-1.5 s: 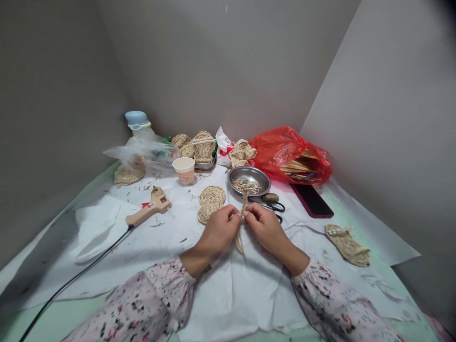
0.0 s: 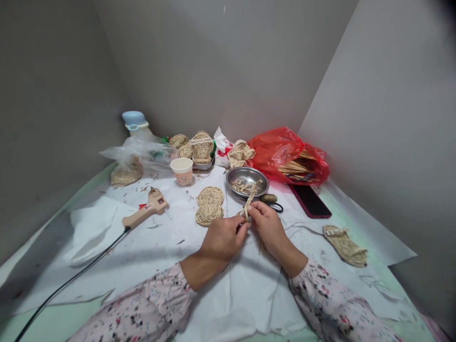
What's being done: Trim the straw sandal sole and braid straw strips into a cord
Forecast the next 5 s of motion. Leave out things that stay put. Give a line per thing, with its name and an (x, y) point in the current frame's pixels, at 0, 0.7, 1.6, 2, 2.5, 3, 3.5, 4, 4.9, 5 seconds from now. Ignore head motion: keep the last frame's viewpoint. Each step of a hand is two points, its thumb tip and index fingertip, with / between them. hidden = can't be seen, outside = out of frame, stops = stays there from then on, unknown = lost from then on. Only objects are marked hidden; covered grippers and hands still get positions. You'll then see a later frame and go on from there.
braided straw cord with loose ends: (247, 211) (249, 211) (246, 211) (243, 210) (243, 210) (242, 211) (240, 210) (238, 211) (235, 208) (235, 208)
left hand: (247, 226)/(248, 234) (248, 227)/(249, 234) (245, 213)/(247, 216) (242, 211)/(244, 223) (244, 210)/(246, 224) (246, 211)/(242, 224) (242, 212)/(239, 225) (239, 212)/(235, 227) (236, 210)/(233, 224) (237, 209)/(235, 224)
right hand: (247, 207)/(246, 211) (249, 204)/(250, 212) (245, 208)/(246, 215) (243, 208)/(241, 212) (242, 210)/(239, 211) (242, 211)/(240, 214) (243, 212)/(240, 221) (246, 208)/(242, 214) stops

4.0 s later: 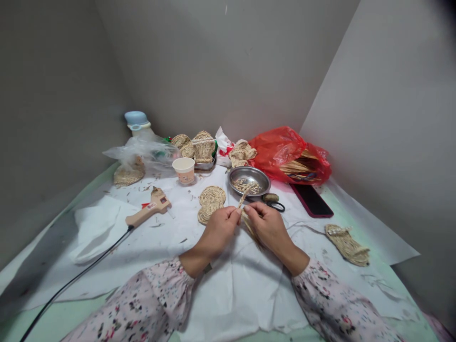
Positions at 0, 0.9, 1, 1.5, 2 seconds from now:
left hand: (241, 211)/(237, 225) (238, 209)/(235, 223) (238, 208)/(236, 222) (236, 206)/(228, 219) (240, 208)/(233, 220)
right hand: (247, 207)/(244, 213) (250, 209)/(246, 210) (250, 210)/(246, 211) (241, 222)/(237, 220) (238, 227)/(236, 231)

